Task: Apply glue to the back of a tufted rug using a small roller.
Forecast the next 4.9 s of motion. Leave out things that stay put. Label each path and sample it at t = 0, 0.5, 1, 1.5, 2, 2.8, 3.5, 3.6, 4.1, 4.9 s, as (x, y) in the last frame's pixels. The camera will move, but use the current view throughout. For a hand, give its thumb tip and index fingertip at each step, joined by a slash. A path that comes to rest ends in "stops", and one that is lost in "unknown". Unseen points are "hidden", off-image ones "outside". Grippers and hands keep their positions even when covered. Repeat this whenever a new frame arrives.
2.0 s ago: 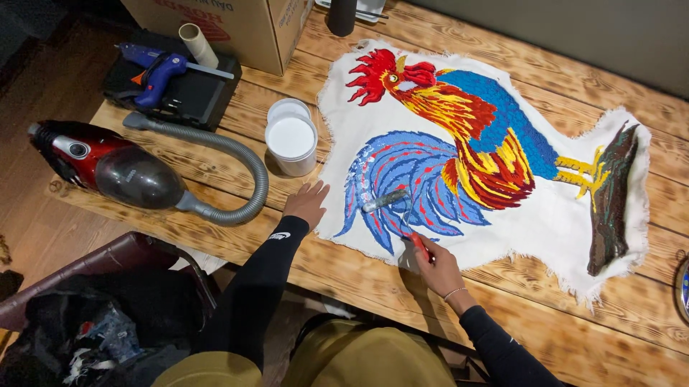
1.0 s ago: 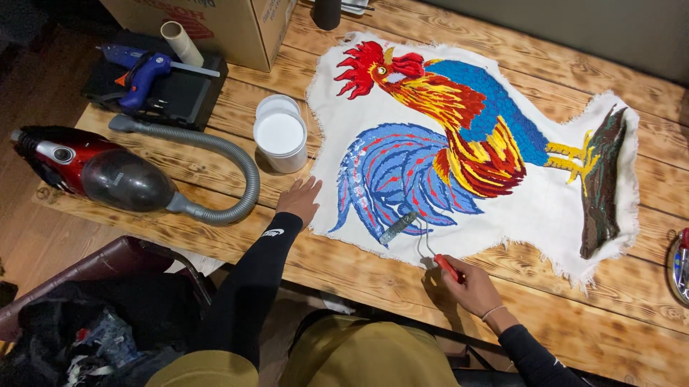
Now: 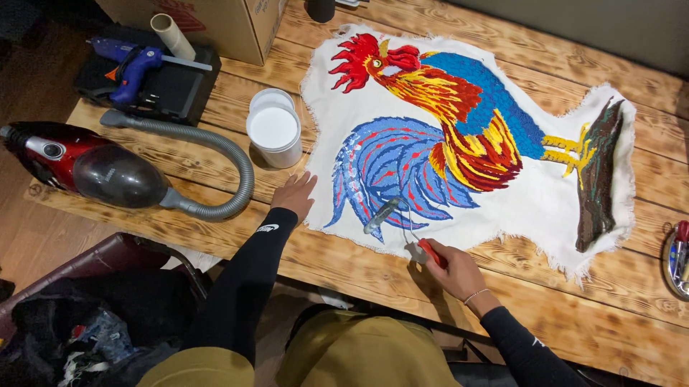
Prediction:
small paint roller with red handle: (406, 231) (402, 214) (346, 135) (306, 112) (314, 113) (365, 143) (442, 191) (444, 197) (421, 215) (399, 204)
left hand: (311, 201)/(314, 176) (311, 201)/(314, 176) (309, 180)/(303, 168) (297, 172)/(294, 166) (294, 170)/(292, 169) (314, 156)/(311, 167) (385, 178)/(375, 192) (385, 184)/(376, 197) (360, 239)/(356, 233) (358, 244)/(356, 234)
right hand: (429, 259)/(431, 241) (418, 242)/(421, 225) (364, 169)/(363, 152) (333, 144)/(327, 121) (343, 134)/(341, 147) (404, 159)/(379, 167) (475, 206)/(448, 211) (472, 206)/(448, 213) (444, 237)/(439, 223) (417, 221)/(415, 210)

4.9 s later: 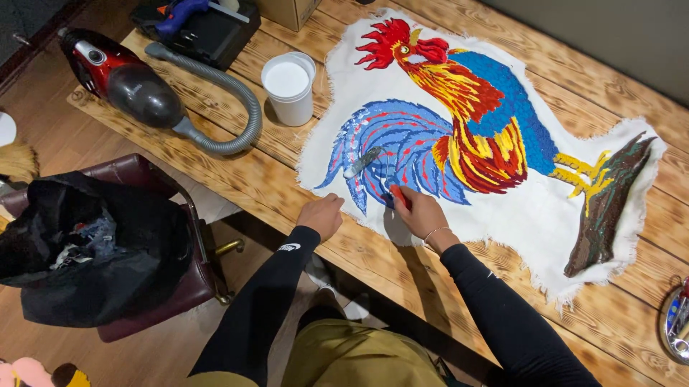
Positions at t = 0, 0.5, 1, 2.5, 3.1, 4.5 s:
small paint roller with red handle: (383, 181) (398, 199) (399, 198) (393, 152) (393, 141) (398, 209)
right hand: (396, 200)/(398, 191) (410, 221)/(413, 211) (415, 223)/(418, 210) (395, 179)/(400, 174) (399, 167)/(403, 157) (417, 236)/(416, 216)

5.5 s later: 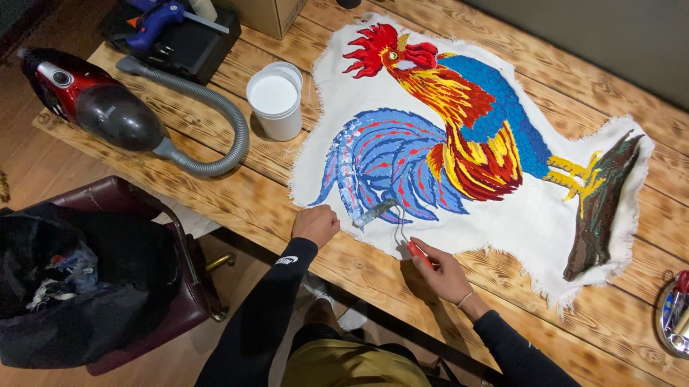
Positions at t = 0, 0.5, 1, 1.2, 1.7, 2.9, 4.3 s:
small paint roller with red handle: (399, 228) (406, 230) (403, 228) (396, 220) (394, 228) (394, 231) (399, 249)
left hand: (337, 221)/(330, 225) (342, 225)/(331, 224) (348, 233)/(330, 228) stops
right hand: (415, 258)/(412, 238) (424, 262)/(421, 241) (415, 261)/(415, 239) (406, 253)/(408, 233) (401, 259)/(402, 238) (404, 262)/(406, 242) (408, 286)/(410, 265)

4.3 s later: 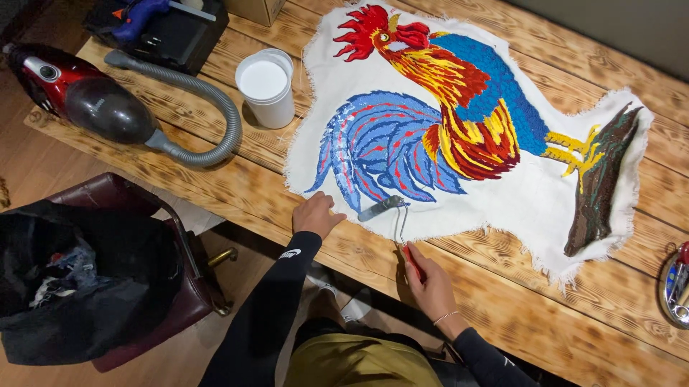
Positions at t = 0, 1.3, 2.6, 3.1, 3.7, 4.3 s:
small paint roller with red handle: (398, 229) (398, 228) (391, 222) (375, 188) (381, 207) (365, 175)
right hand: (408, 265)/(410, 244) (406, 263)/(410, 241) (399, 255)/(401, 235) (384, 217)/(387, 200) (390, 241)/(392, 220) (373, 204)/(378, 188)

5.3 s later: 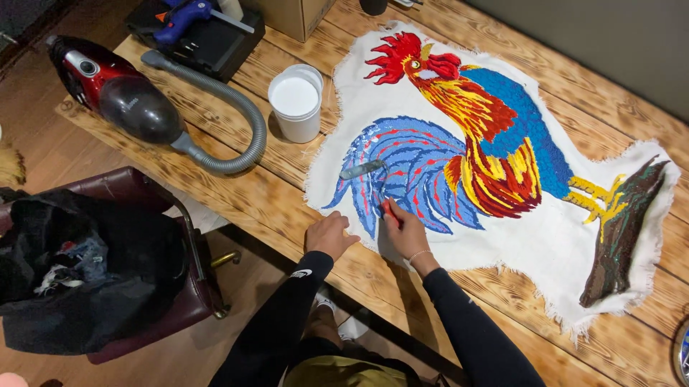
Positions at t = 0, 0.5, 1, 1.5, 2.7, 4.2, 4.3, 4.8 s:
small paint roller with red handle: (377, 188) (377, 182) (377, 192) (377, 186) (390, 158) (390, 179) (386, 166) (396, 170)
left hand: (358, 239)/(346, 228) (357, 238)/(345, 229) (326, 178)/(329, 159) (330, 184)/(330, 170) (331, 188)/(333, 157) stops
right hand: (387, 217)/(391, 200) (382, 209)/(389, 195) (379, 219)/(388, 203) (377, 217)/(387, 201) (385, 182)/(391, 170) (396, 212)/(406, 197) (393, 201)/(400, 187) (414, 203)/(415, 186)

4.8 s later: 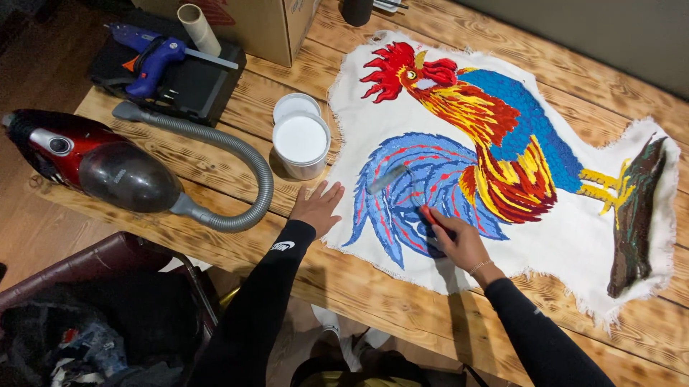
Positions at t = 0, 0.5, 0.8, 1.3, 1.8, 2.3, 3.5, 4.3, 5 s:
small paint roller with red handle: (409, 196) (427, 199) (375, 129) (353, 129) (355, 133) (363, 154) (433, 177) (443, 220) (440, 246)
right hand: (432, 229)/(431, 211) (459, 231)/(454, 214) (407, 179)/(401, 151) (384, 179)/(374, 152) (396, 169)/(382, 155) (416, 176)/(400, 181) (448, 210)/(451, 193) (464, 259)/(466, 240) (465, 286)/(466, 265)

